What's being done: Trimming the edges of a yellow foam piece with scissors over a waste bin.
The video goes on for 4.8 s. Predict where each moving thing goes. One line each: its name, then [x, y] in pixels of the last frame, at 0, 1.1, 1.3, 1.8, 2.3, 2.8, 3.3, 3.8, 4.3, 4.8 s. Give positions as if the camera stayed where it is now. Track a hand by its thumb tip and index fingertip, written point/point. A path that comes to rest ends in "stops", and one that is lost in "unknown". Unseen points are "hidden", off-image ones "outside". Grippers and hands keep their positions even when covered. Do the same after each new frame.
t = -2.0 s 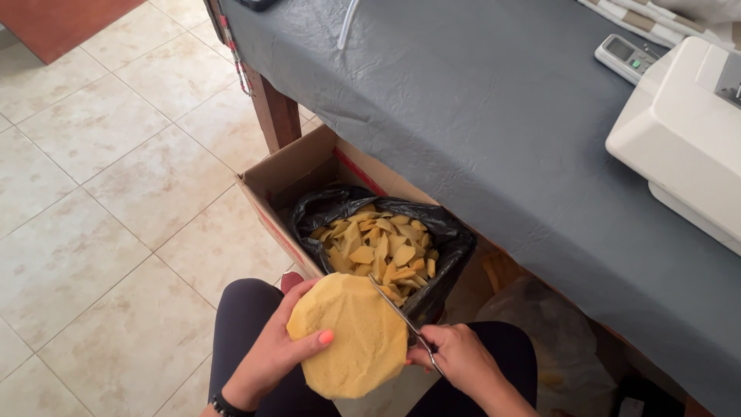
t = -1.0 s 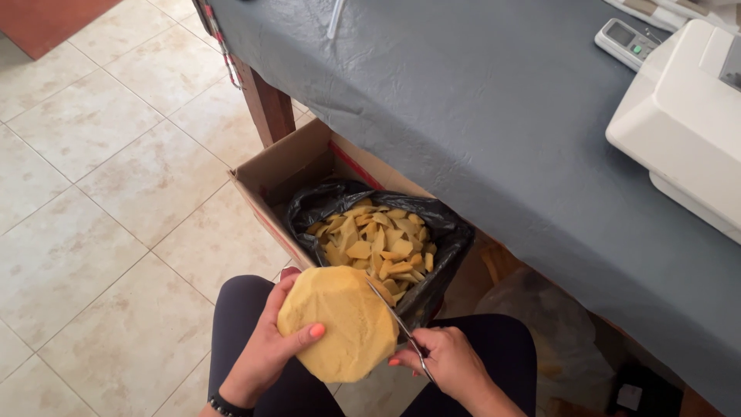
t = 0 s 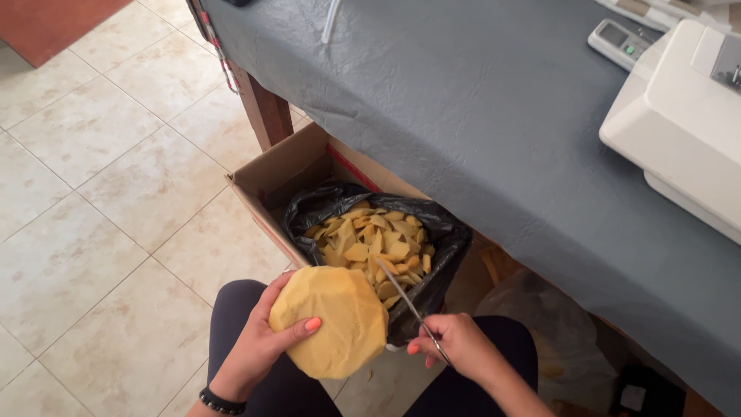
round yellow foam piece: [329, 322] [343, 327] [346, 330] [358, 328] [352, 324] [355, 323] [354, 326] [365, 328] [340, 314] [349, 327]
metal scissors: [416, 313] [417, 315] [419, 330] [413, 326] [423, 326] [412, 318] [414, 325] [418, 314] [425, 311] [412, 324]
left hand: [315, 322]/[307, 275] [331, 324]/[329, 277] [338, 331]/[335, 281] [354, 322]/[346, 278] [340, 312]/[332, 273] [345, 304]/[336, 276] [344, 300]/[343, 283] [359, 301]/[355, 281] [324, 314]/[315, 265] [337, 338]/[330, 281]
right hand: [412, 341]/[423, 353] [410, 349]/[423, 352] [408, 374]/[433, 343] [400, 360]/[431, 358] [412, 366]/[442, 339] [405, 346]/[442, 338] [414, 356]/[424, 363] [414, 343]/[430, 348] [419, 357]/[436, 344] [394, 355]/[430, 346]

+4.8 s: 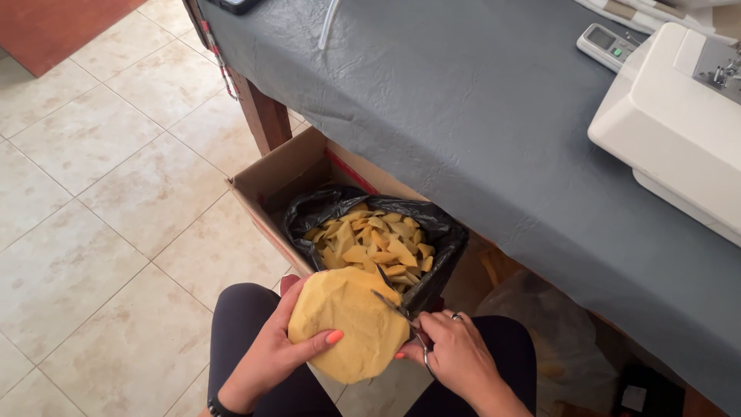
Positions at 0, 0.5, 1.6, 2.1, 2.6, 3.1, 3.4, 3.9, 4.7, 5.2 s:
metal scissors: [411, 323] [419, 306] [422, 328] [413, 316] [411, 332] [416, 317] [425, 328] [405, 329] [412, 325] [419, 319]
left hand: [336, 334]/[330, 279] [335, 310]/[327, 273] [318, 323]/[312, 274] [326, 317]/[324, 277] [331, 348]/[331, 290] [325, 321]/[324, 272] [317, 336]/[320, 276] [334, 341]/[339, 286] [348, 335]/[355, 280] [349, 329]/[346, 267]
right hand: [393, 354]/[429, 344] [406, 340]/[438, 329] [406, 360]/[436, 345] [398, 347]/[431, 352] [399, 382]/[424, 338] [405, 348]/[436, 350] [412, 354]/[439, 343] [399, 368]/[427, 360] [405, 366]/[437, 339] [418, 353]/[429, 356]

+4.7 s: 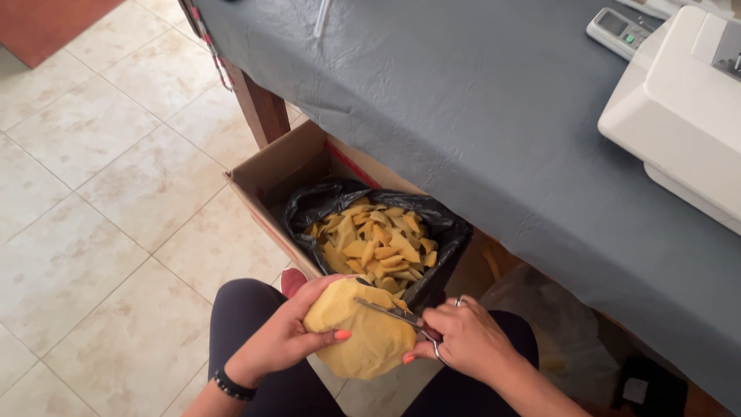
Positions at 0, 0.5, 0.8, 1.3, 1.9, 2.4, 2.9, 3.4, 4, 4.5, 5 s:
round yellow foam piece: [360, 329] [361, 322] [368, 337] [357, 318] [370, 328] [371, 328] [365, 338] [361, 333] [350, 355] [374, 351] [336, 326]
metal scissors: [412, 321] [420, 316] [420, 317] [423, 291] [416, 306] [421, 307] [422, 315] [421, 310] [411, 338] [444, 335] [412, 335]
left hand: [346, 334]/[353, 278] [347, 329]/[344, 264] [359, 334]/[357, 281] [354, 306]/[346, 264] [369, 317]/[362, 279] [371, 309]/[367, 273] [365, 336]/[374, 286] [364, 323]/[367, 280] [331, 383]/[326, 305] [366, 387]/[353, 306] [321, 345]/[301, 293]
right hand: [406, 363]/[438, 336] [418, 350]/[429, 353] [415, 357]/[443, 339] [419, 329]/[440, 320] [401, 350]/[438, 323] [414, 343]/[447, 345] [415, 362]/[446, 332] [413, 345]/[433, 348] [374, 391]/[378, 338] [405, 383]/[421, 314] [389, 364]/[422, 346]

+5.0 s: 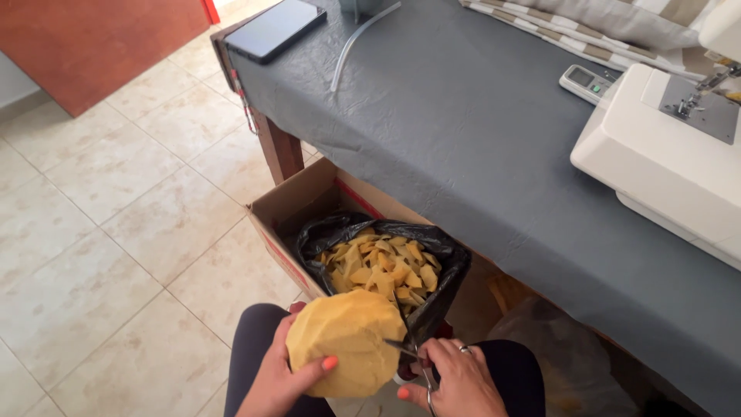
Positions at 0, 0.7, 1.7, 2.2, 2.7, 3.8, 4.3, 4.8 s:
round yellow foam piece: [345, 343] [342, 328] [335, 331] [344, 340] [336, 337] [342, 350] [351, 350] [333, 341]
metal scissors: [417, 356] [420, 328] [423, 346] [404, 343] [422, 336] [422, 355] [408, 349] [418, 337]
left hand: [331, 359]/[313, 313] [331, 334]/[314, 297] [326, 335]/[313, 304] [338, 338]/[321, 306] [323, 340]/[315, 301] [324, 359]/[322, 308] [334, 347]/[341, 316] [315, 349]/[313, 299]
right hand: [395, 383]/[427, 368] [403, 356]/[433, 357] [404, 363]/[434, 363] [390, 376]/[434, 367] [407, 365]/[437, 359] [411, 388]/[436, 371] [398, 386]/[430, 383] [413, 374]/[433, 372]

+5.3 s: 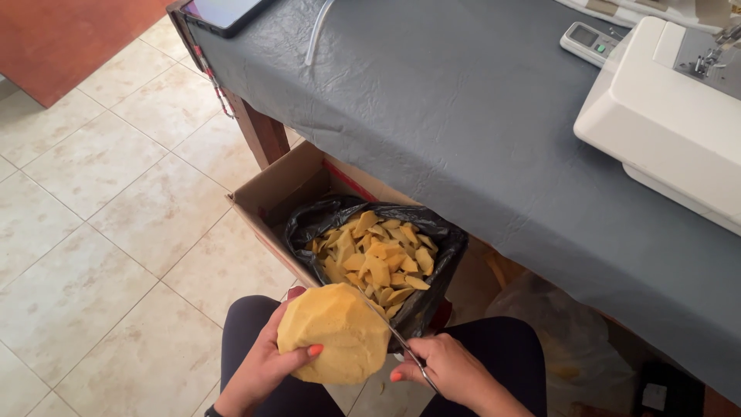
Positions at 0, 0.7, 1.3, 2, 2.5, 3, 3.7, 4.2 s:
round yellow foam piece: [335, 334] [334, 341] [338, 326] [304, 351] [372, 382] [359, 357] [330, 339] [330, 334]
metal scissors: [401, 339] [401, 351] [401, 328] [453, 357] [438, 344] [423, 330] [396, 334] [411, 338]
left hand: [317, 347]/[313, 296] [316, 355]/[315, 302] [315, 331]/[322, 291] [270, 362]/[295, 317] [332, 391]/[378, 341] [326, 372]/[337, 314] [318, 354]/[303, 300] [313, 341]/[303, 294]
right hand: [388, 377]/[423, 369] [395, 392]/[413, 371] [391, 365]/[414, 373] [425, 410]/[437, 408] unknown

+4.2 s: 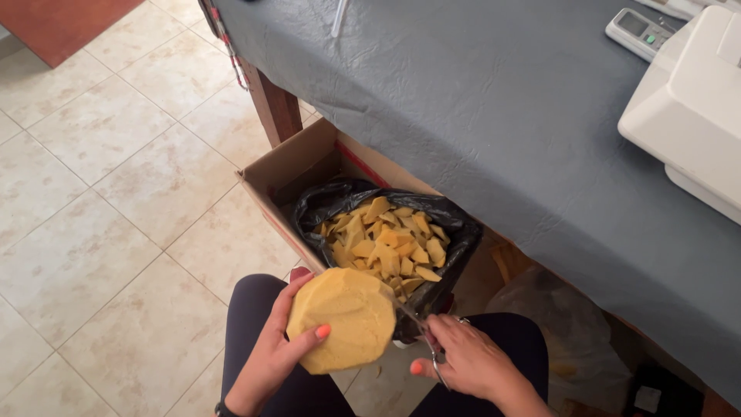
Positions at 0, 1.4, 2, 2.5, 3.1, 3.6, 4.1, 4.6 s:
round yellow foam piece: [342, 320] [349, 303] [339, 308] [350, 308] [339, 298] [349, 307] [341, 307] [348, 300]
metal scissors: [421, 328] [413, 317] [419, 319] [412, 328] [415, 315] [406, 311] [423, 324] [414, 314]
left hand: [325, 326]/[315, 277] [335, 307]/[337, 264] [317, 314]/[318, 269] [331, 315]/[336, 273] [319, 303]/[314, 265] [340, 317]/[327, 284] [326, 312]/[315, 273] [331, 305]/[326, 276]
right hand: [404, 364]/[438, 349] [398, 346]/[438, 339] [412, 360]/[432, 353] [393, 360]/[425, 352] [402, 350]/[427, 350] [391, 345]/[435, 337] [403, 354]/[436, 343] [397, 343]/[441, 346]

